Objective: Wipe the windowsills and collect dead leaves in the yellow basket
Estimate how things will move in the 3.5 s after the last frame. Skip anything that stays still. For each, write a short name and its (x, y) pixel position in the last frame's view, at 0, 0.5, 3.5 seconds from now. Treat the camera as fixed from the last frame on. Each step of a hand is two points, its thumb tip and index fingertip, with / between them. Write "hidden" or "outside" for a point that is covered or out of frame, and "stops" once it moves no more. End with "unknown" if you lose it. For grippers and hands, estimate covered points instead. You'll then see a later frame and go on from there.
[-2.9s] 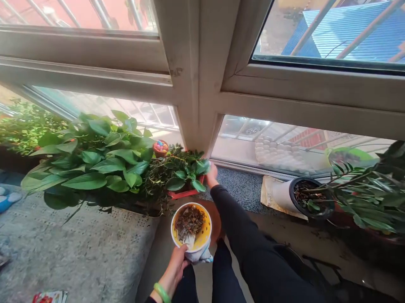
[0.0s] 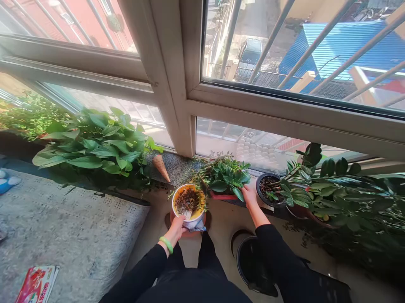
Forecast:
yellow basket with dead leaves: (189, 203) (176, 220) (168, 210)
grey wiping cloth: (196, 225) (180, 243) (182, 226)
left hand: (188, 219)/(187, 213) (172, 236)/(171, 229) (171, 225)/(170, 221)

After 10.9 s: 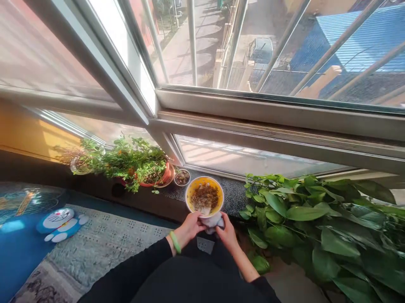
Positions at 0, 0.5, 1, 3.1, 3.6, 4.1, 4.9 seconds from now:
yellow basket with dead leaves: (204, 197) (199, 212) (198, 230) (195, 215) (195, 214) (197, 214) (194, 216)
grey wiping cloth: (213, 221) (233, 195) (231, 186) hidden (254, 180) (253, 180) (236, 178)
left hand: (203, 215)/(206, 210) (191, 224)/(193, 216) (186, 235)/(190, 226) (190, 220)/(190, 218) (190, 220)/(190, 217) (192, 218)/(192, 216) (188, 223)/(189, 220)
right hand: (217, 226)/(217, 214) (236, 196)/(245, 191) (228, 191)/(232, 187) unknown

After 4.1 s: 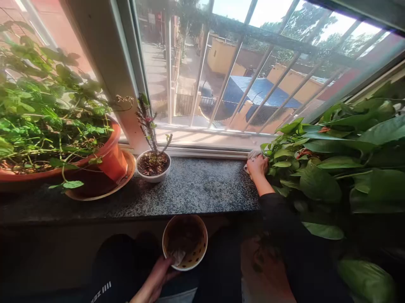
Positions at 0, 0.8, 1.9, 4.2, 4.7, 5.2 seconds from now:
grey wiping cloth: (253, 157) (234, 156) (208, 157) hidden (256, 159) (245, 160)
left hand: (178, 256)/(177, 252) (172, 271)/(172, 263) (172, 272)/(170, 263) (171, 258)/(170, 252) (173, 251)/(172, 248) (170, 250)/(169, 244)
right hand: (246, 160)/(252, 154) (233, 162)/(233, 151) (211, 163)/(209, 151) unknown

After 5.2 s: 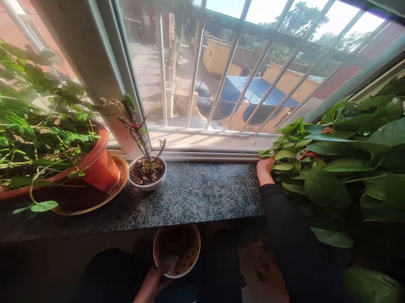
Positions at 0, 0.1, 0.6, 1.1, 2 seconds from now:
grey wiping cloth: (245, 163) (242, 163) (230, 164) (231, 162) (193, 164)
left hand: (168, 262)/(167, 255) (170, 260)/(168, 254) (171, 267)/(171, 260) (170, 275)/(170, 269) (164, 279)/(166, 269)

